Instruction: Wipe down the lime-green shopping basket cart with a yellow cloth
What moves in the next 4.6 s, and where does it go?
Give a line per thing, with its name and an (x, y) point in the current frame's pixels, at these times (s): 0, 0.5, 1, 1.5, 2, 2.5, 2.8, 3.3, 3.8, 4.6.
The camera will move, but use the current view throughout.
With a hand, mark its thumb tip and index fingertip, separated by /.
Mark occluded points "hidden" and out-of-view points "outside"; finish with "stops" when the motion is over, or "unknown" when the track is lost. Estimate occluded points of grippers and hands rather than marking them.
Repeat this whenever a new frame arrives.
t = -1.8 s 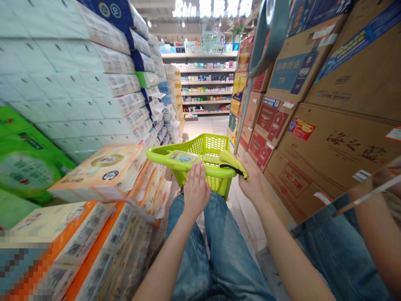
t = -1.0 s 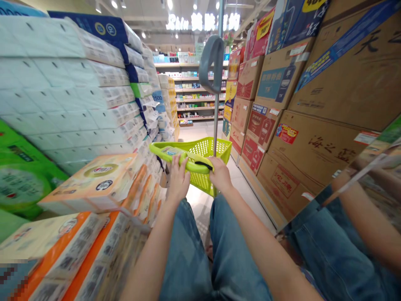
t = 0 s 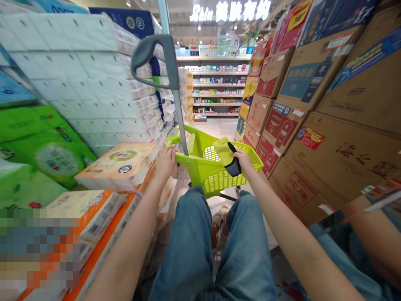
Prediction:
lime-green shopping basket cart: (213, 167) (207, 168) stops
yellow cloth with black trim: (227, 156) (227, 157) (218, 155) (217, 157) (152, 97) (171, 143) (160, 102) (166, 110) (168, 115) (176, 144)
left hand: (174, 152)/(178, 151) (157, 158)/(162, 159) (166, 171)/(163, 162) (162, 168)/(181, 169) (171, 167)/(188, 166) (177, 168)/(190, 165) stops
right hand: (231, 155)/(229, 152) (226, 153)/(224, 155) (220, 154)/(217, 151) (218, 158)/(216, 152) (168, 112)/(152, 92) (181, 150)/(166, 153) (177, 118)/(153, 118) (180, 124)/(159, 122) (182, 126)/(161, 125) (184, 149)/(169, 149)

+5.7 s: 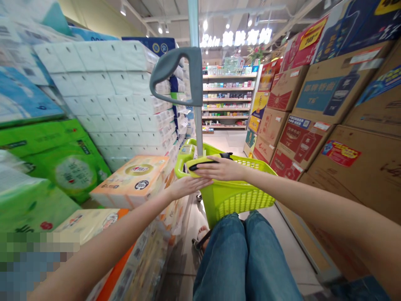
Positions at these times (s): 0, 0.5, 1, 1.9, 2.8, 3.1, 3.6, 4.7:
yellow cloth with black trim: (202, 165) (202, 161) (199, 155) (196, 116) (197, 142) (199, 129) (199, 118) (202, 140)
right hand: (210, 170)/(197, 170) (209, 165)/(195, 166) (208, 161)/(194, 161) (209, 127)/(190, 128) (208, 150)/(191, 154) (210, 142)/(193, 143) (210, 134)/(194, 133) (210, 153)/(194, 155)

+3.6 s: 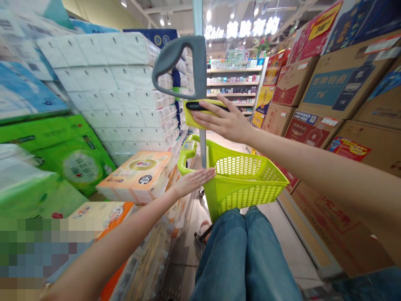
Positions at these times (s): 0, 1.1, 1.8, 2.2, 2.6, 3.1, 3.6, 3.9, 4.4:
yellow cloth with black trim: (202, 112) (204, 135) (204, 157) (203, 130) (202, 126) (205, 160) (204, 129) (205, 135) (230, 165)
left hand: (199, 179)/(214, 174) (198, 179)/(213, 175) (198, 179)/(212, 176) (197, 179)/(213, 176) (200, 178)/(214, 174) (198, 179)/(213, 176) (199, 177)/(214, 174) (199, 178)/(215, 174) (209, 185)/(216, 171)
right hand: (213, 129)/(196, 128) (213, 148)/(196, 150) (214, 165)/(199, 169) (210, 145)/(195, 144) (214, 135)/(198, 137) (215, 171)/(202, 174) (213, 142)/(197, 142) (214, 145)/(198, 146) (234, 175)/(227, 157)

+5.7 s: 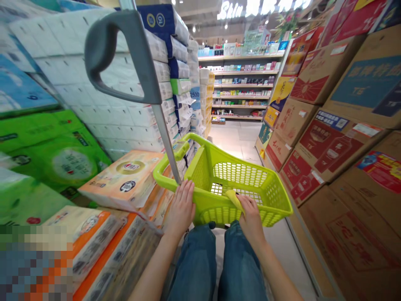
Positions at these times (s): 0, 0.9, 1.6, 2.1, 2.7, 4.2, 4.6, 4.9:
yellow cloth with black trim: (235, 199) (232, 200) (233, 199) (234, 202) (221, 196) (202, 188) (235, 201) (220, 194)
right hand: (244, 213)/(234, 195) (240, 214)/(233, 195) (241, 214)/(234, 195) (240, 223)/(234, 197) (229, 218)/(221, 193) (205, 213)/(201, 187) (244, 225)/(236, 198) (223, 218)/(220, 192)

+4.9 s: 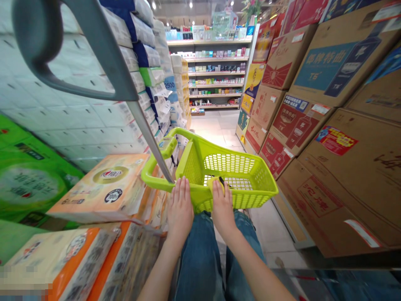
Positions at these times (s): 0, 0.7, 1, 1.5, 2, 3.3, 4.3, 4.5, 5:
yellow cloth with black trim: (215, 183) (237, 187) (200, 182) (227, 186) (195, 181) (229, 187) (236, 187) (221, 183) (225, 184)
right hand: (221, 204)/(214, 181) (244, 207)/(238, 183) (207, 202)/(201, 179) (236, 206)/(228, 182) (202, 204)/(195, 180) (237, 208)/(230, 184) (242, 210)/(238, 185) (222, 209)/(219, 182) (233, 208)/(227, 183)

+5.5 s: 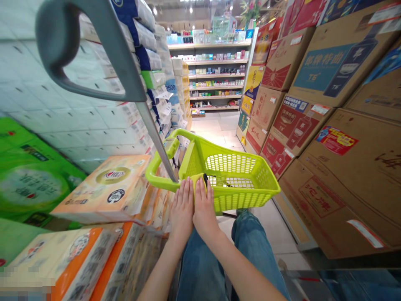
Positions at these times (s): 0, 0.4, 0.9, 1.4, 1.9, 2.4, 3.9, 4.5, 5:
yellow cloth with black trim: (199, 181) (235, 187) (199, 182) (230, 186) (223, 186) (200, 182) (244, 188) (226, 186) (207, 183)
right hand: (203, 205)/(198, 181) (242, 209)/(237, 184) (207, 207)/(199, 182) (231, 209)/(229, 183) (232, 209)/(224, 184) (205, 206)/(201, 181) (246, 210)/(243, 185) (234, 211)/(228, 185) (212, 208)/(208, 182)

